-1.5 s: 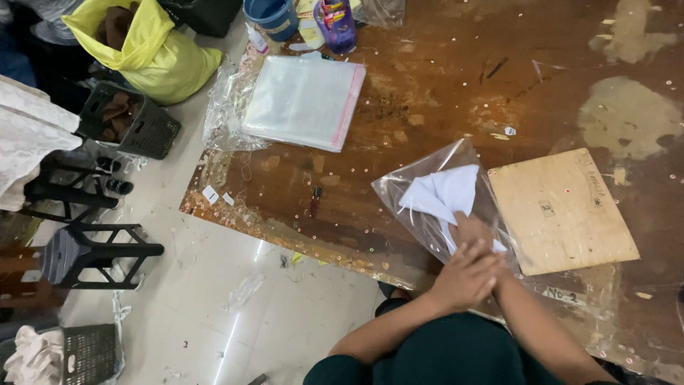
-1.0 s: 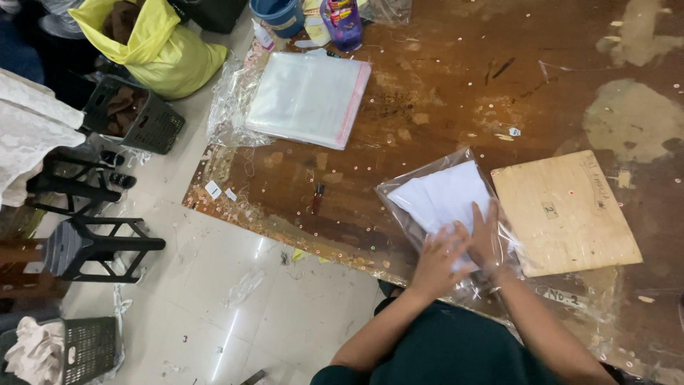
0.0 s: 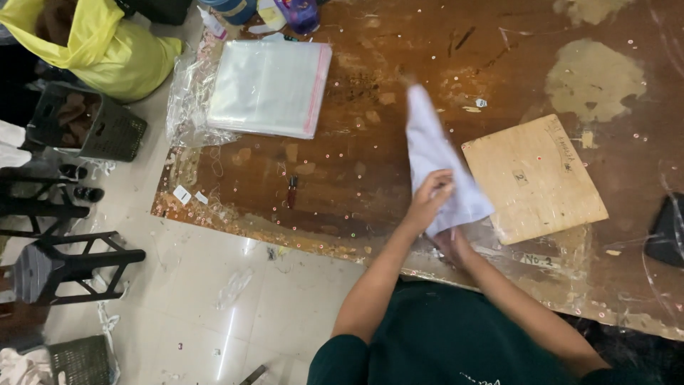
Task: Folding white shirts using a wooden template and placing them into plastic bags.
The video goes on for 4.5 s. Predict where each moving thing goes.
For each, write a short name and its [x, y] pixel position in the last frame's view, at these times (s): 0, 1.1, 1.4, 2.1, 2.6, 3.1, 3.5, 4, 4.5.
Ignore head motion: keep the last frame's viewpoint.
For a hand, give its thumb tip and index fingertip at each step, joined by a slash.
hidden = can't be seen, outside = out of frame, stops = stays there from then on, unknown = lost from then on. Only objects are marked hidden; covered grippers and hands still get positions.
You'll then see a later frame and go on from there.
folded white shirt: [440, 166] [442, 175] [442, 175] [442, 175] [442, 175] [442, 175] [440, 180] [439, 195] [425, 181]
clear plastic bag: [441, 171] [444, 182] [442, 188] [441, 185] [445, 189] [444, 190] [442, 184] [440, 197] [424, 182]
left hand: [448, 190]/[445, 176] [405, 245]/[405, 240] [404, 248]/[405, 239] [389, 230]/[399, 238] [382, 252]/[403, 230] [386, 258]/[405, 246] [396, 236]/[395, 236] [396, 232]/[385, 227] [467, 218]/[466, 203]
right hand: [440, 238]/[435, 230] [436, 253]/[436, 242] [409, 254]/[409, 249] [573, 263]/[566, 251] [521, 262]/[519, 245] [506, 263]/[490, 242] [504, 242]/[498, 237] [497, 241]/[498, 227] [438, 237]/[438, 232]

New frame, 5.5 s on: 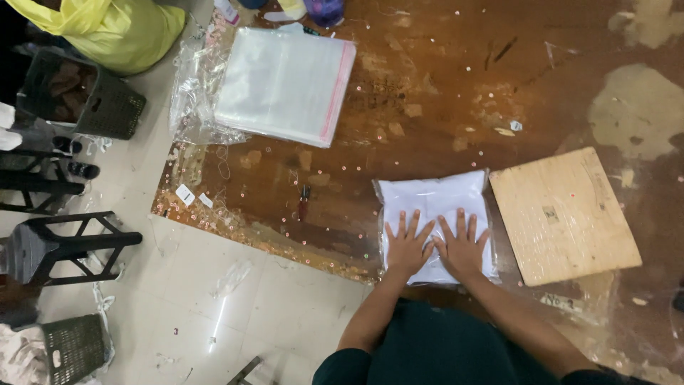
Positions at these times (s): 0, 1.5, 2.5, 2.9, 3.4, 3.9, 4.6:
left hand: [432, 242]/[434, 221] [409, 225]/[409, 220] [440, 284]/[443, 252] outside outside outside outside
right hand: [435, 237]/[439, 217] [482, 29]/[487, 15] [451, 304]/[454, 286] outside outside outside outside

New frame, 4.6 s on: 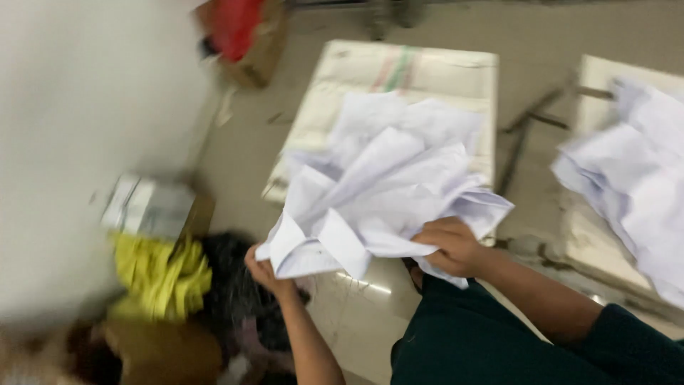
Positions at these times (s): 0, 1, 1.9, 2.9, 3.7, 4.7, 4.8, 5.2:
white collared shirt: [374, 209] outside outside outside outside stops
left hand: [260, 257]/[263, 250] outside outside outside outside outside outside outside
right hand: [417, 252]/[406, 246] outside outside outside outside unknown

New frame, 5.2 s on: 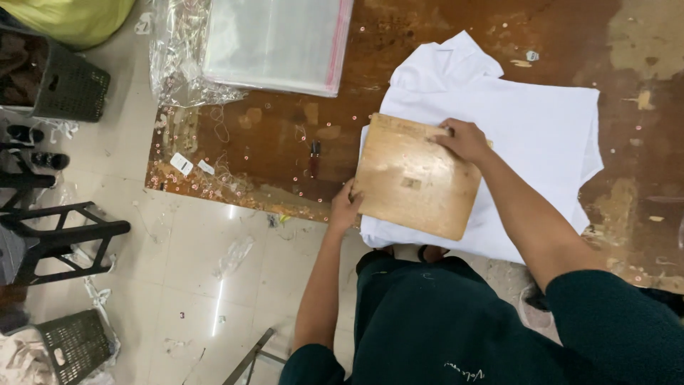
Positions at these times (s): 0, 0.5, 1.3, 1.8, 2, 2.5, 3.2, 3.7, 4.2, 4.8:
wooden template board: [418, 176] [408, 164] [396, 151] stops
white collared shirt: [489, 155] [489, 155] [487, 167] [494, 190] [505, 184] [499, 158] [501, 144] [494, 141] [486, 167] [482, 174]
left hand: [363, 190]/[357, 179] [353, 184]/[347, 174] [379, 247]/[371, 230] [394, 264]/[384, 256] [393, 216]/[390, 211] [415, 212]/[421, 199] [421, 169]/[421, 160] [433, 65]/[413, 50] [400, 152]/[404, 151] [404, 168]/[406, 150]
right hand: [437, 137]/[440, 126] [405, 194]/[410, 173] [560, 278]/[549, 271] [545, 276]/[535, 265] [572, 260]/[575, 255] [463, 231]/[470, 216] [534, 185]/[550, 173] [558, 101]/[565, 81] [561, 179]/[564, 166] [467, 146]/[477, 129]

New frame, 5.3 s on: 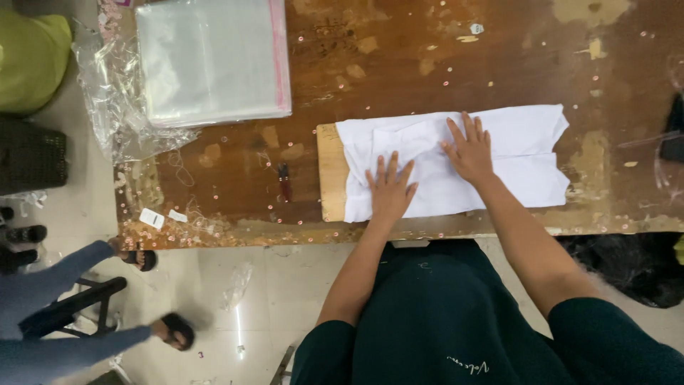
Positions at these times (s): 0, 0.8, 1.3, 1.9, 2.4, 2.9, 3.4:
wooden template board: [332, 173] [332, 173] [332, 173] [326, 167] [453, 175] [437, 207] [437, 207]
white collared shirt: [449, 163] [434, 158] [404, 165] [382, 165] [405, 110] [413, 142] [416, 142]
left hand: [413, 185]/[410, 162] [553, 201]/[556, 175] [405, 214]/[405, 215] [346, 209]/[344, 214] [362, 193]/[366, 192] [387, 201]/[385, 196] [389, 194]/[386, 192]
right hand: [446, 144]/[452, 122] [546, 115]/[550, 108] [404, 108]/[403, 111] [367, 127]/[366, 111] [462, 91]/[459, 75] [466, 155]/[469, 139] [465, 157]/[469, 141]

